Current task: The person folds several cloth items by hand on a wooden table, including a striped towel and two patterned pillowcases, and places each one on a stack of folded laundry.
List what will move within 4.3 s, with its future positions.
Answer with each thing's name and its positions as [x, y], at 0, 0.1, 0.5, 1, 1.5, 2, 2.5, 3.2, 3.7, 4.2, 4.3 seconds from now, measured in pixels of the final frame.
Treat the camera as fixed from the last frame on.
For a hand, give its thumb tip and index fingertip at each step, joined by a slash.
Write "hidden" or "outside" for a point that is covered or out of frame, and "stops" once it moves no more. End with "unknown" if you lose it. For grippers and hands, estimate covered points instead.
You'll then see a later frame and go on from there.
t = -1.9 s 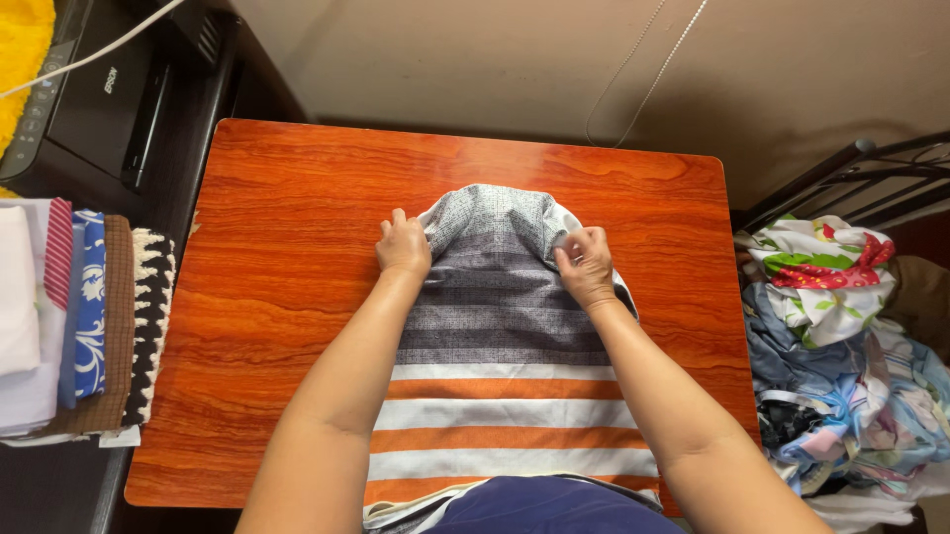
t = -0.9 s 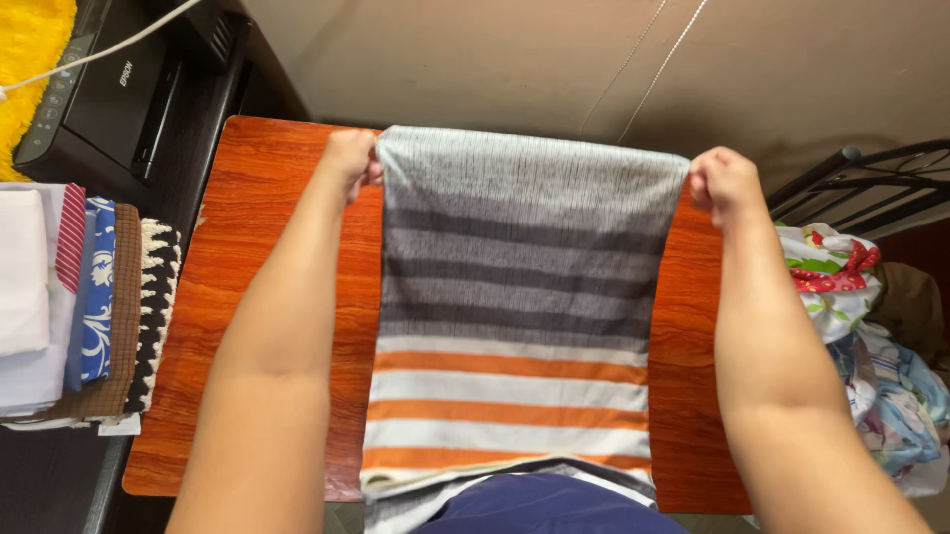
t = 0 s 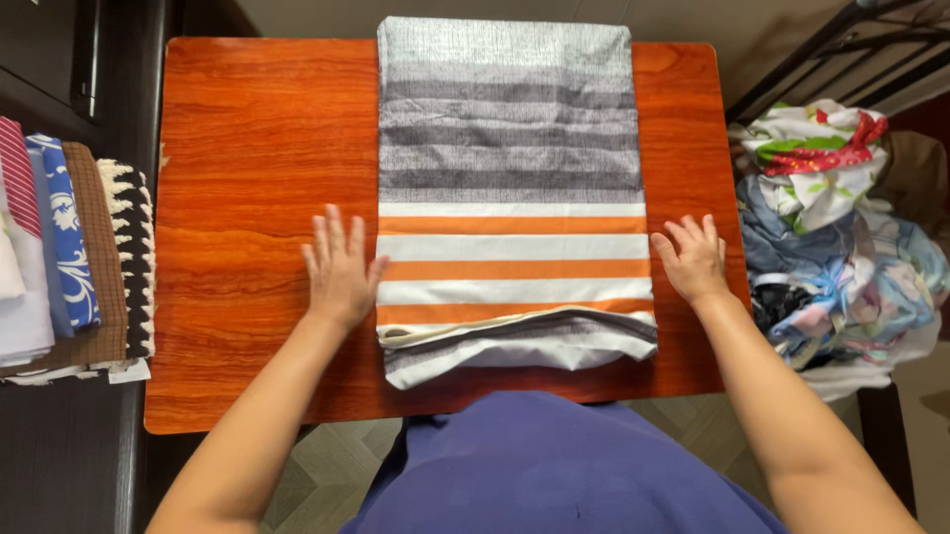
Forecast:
gray, white and orange striped pillowcase: [512, 196] [512, 196] [512, 197] [515, 206] [510, 209] [499, 203] [502, 206] [503, 204] [524, 201] [525, 222] [523, 225]
left hand: [391, 263]/[360, 219] [416, 319]/[409, 283] [417, 343]/[415, 340] [416, 353]/[396, 351] [478, 322]/[478, 308] [622, 328]/[623, 327] [610, 327]/[614, 321] [584, 325]/[582, 330] [381, 340]/[381, 347] [414, 398]/[413, 382] [403, 381]/[402, 369]
right hand: [654, 240]/[669, 224] [648, 272]/[653, 262] [642, 321]/[647, 316] [636, 336]/[645, 336] [653, 326]/[651, 316] [627, 325]/[639, 307] [629, 332]/[633, 322] [645, 316]/[661, 314] [679, 313]/[697, 312] [665, 365]/[642, 345] [675, 352]/[651, 331]

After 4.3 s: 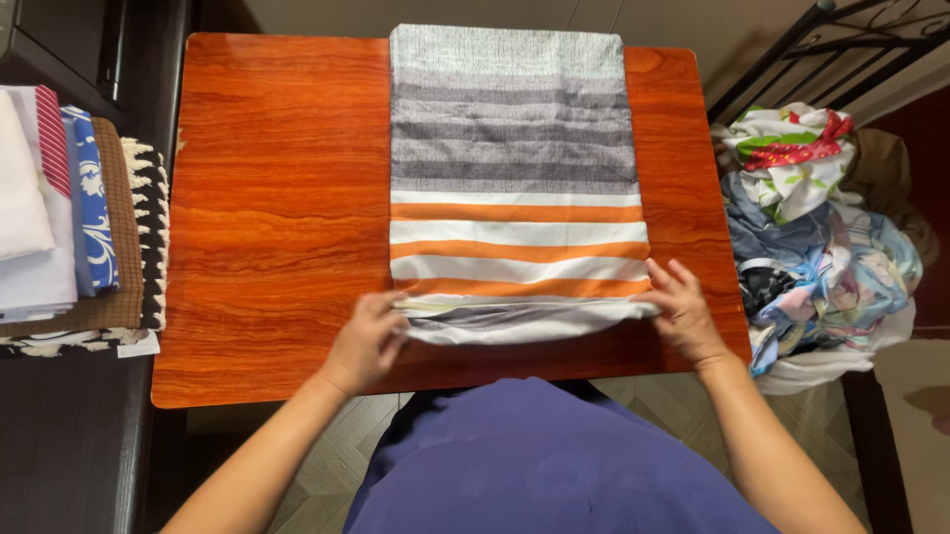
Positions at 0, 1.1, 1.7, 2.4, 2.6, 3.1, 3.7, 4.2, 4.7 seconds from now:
gray, white and orange striped pillowcase: [515, 185] [504, 207] [503, 217] [499, 269] [496, 249] [484, 241] [485, 241] [484, 243] [564, 234]
left hand: [403, 335]/[402, 322] [392, 165]/[346, 149] [384, 287]/[382, 253] [364, 287]/[374, 286] [375, 214]/[385, 215] [373, 212]/[335, 189] [425, 223]/[384, 183] [508, 207]/[492, 193] [524, 156]/[495, 85]
right hand: [660, 313]/[636, 292] [627, 174]/[626, 187] [670, 279]/[665, 255] [674, 266]/[664, 265] [623, 201]/[609, 208] [577, 189]/[610, 179] [558, 220]/[588, 189] [578, 259]/[596, 252] [659, 163]/[679, 118]

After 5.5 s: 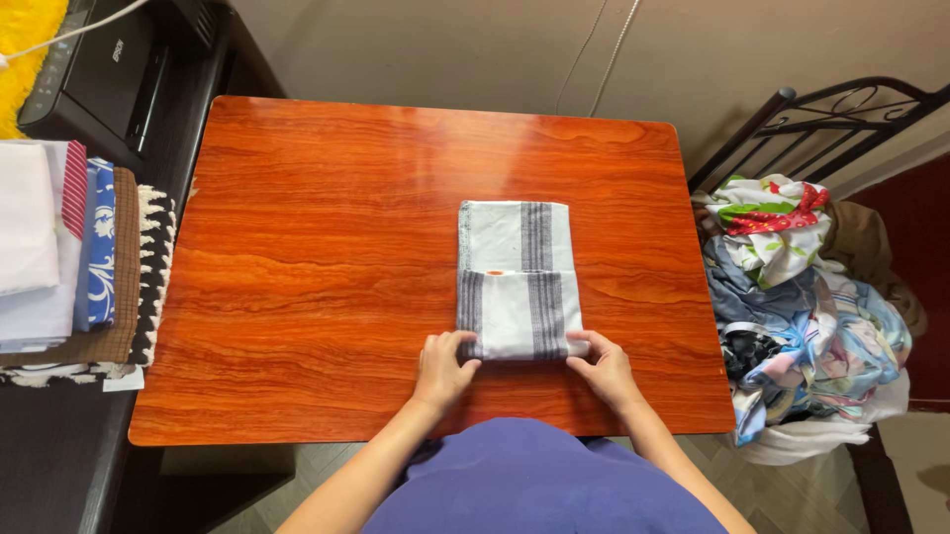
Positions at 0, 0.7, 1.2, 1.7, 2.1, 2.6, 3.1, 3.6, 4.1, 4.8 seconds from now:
gray, white and orange striped pillowcase: [518, 282] [520, 290] [516, 286] [516, 287] [510, 284] [320, 296] outside outside [36, 216] [7, 230]
left hand: [477, 359]/[472, 334] [471, 295]/[481, 292] [478, 271]/[454, 247] [510, 290]/[500, 254] [469, 276]/[443, 269] [268, 331]/[212, 308] [9, 249]/outside outside [11, 152]/outside [272, 202]/[243, 167]
right hand: [567, 360]/[566, 335] [590, 281]/[577, 278] [565, 267]/[572, 279] [508, 285]/[536, 247] [542, 294]/[567, 279] [366, 254]/[368, 235] outside [92, 167]/[108, 152] [99, 238]/[112, 228] [373, 266]/[377, 265]

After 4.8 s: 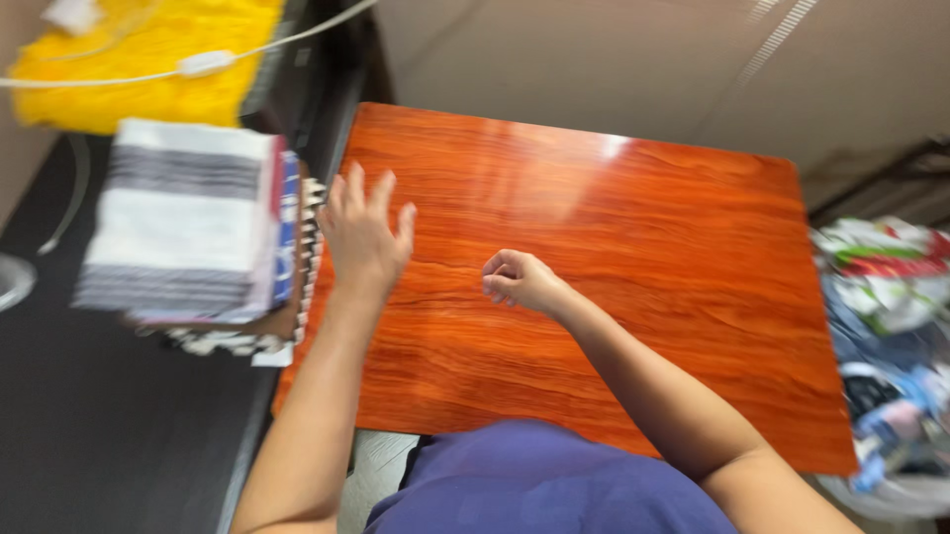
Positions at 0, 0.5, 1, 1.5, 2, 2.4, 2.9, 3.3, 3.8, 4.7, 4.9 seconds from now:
black pillowcase with white lattice pattern: [865, 392] [865, 392] [846, 332] outside [917, 235] [599, 291] [570, 306] [786, 326] [724, 306] [687, 286] [644, 293]
left hand: [409, 212]/[387, 178] [624, 302]/[621, 277] [697, 321]/[697, 300] [827, 307]/[854, 243] [691, 159]/[699, 148] [541, 379]/[559, 354] [582, 278]/[574, 276] [852, 462]/[866, 419] [711, 344]/[719, 333] [491, 295]/[499, 296] [518, 264]/[542, 267]
right hand: [486, 278]/[487, 277] [666, 302]/[666, 297] [793, 349]/[829, 311] [931, 270]/[932, 265] [866, 211]/[872, 209] [738, 325]/[738, 313] [615, 326]/[600, 320] [642, 260]/[624, 255] [670, 246]/[654, 243] [899, 243]/[882, 239] [761, 259]/[756, 248]

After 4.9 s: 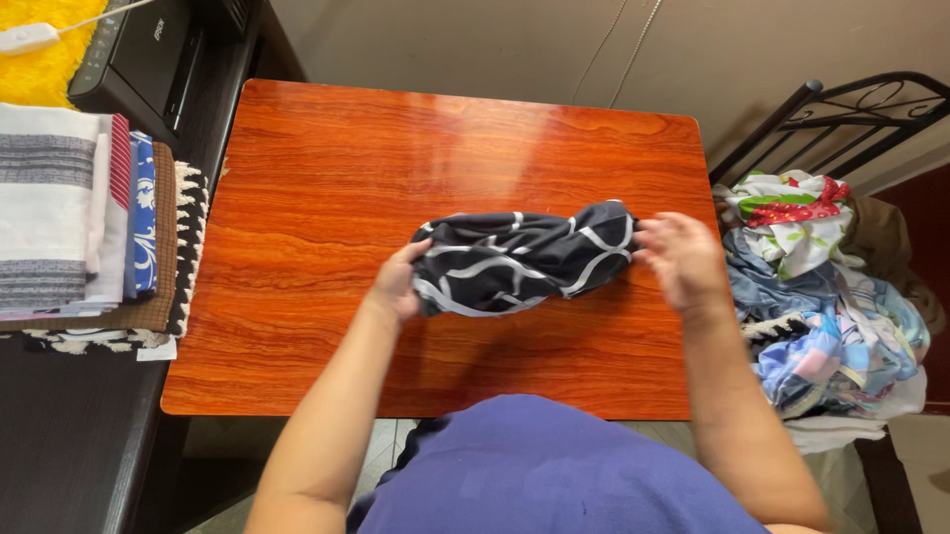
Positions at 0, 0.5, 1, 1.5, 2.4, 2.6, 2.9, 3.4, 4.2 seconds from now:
black pillowcase with white lattice pattern: [520, 261] [497, 272] [558, 296] [557, 286] [572, 267] [578, 219] [559, 250] [504, 339] [575, 310]
left hand: [428, 242]/[453, 244] [310, 222]/[392, 213] [518, 249]/[546, 256] [514, 283]/[531, 259] [557, 222]/[562, 194] [512, 214]/[500, 192] [490, 283]/[491, 258] [563, 298]/[565, 265] [473, 296]/[441, 289]
right hand: [665, 226]/[662, 215] [629, 217]/[619, 226] [568, 267]/[544, 288] [641, 218]/[612, 216] [610, 200]/[620, 195] [715, 178]/[694, 173] [705, 237]/[722, 251] [610, 289]/[613, 298] [817, 209]/[771, 231]

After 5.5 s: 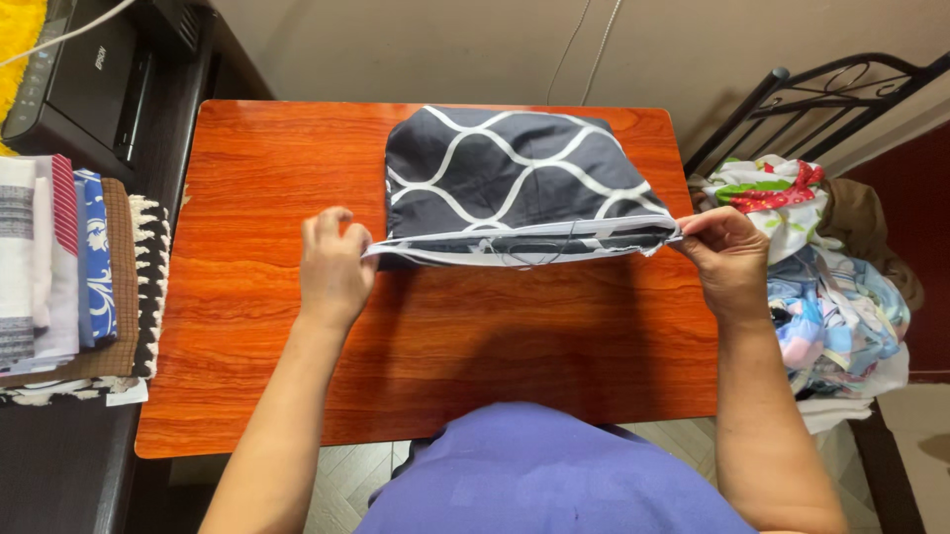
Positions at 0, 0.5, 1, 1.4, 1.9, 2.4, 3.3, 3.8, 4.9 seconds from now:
black pillowcase with white lattice pattern: [517, 185] [511, 224] [507, 225] [507, 224] [509, 222] [512, 233] [558, 275] [590, 102] [518, 257]
left hand: [370, 253]/[366, 246] [484, 267]/[467, 227] [508, 287]/[494, 245] [516, 294]/[510, 282] [511, 292]/[513, 287] [428, 251]/[424, 250] [327, 222]/[349, 218] outside [388, 302]/[376, 262]
right hand: [678, 233]/[692, 227] [565, 250]/[568, 242] [511, 281]/[513, 277] [520, 278]/[523, 279] [526, 276]/[530, 279] [654, 238]/[669, 237] [797, 235]/[780, 231] [855, 96]/[861, 105] [654, 274]/[664, 251]

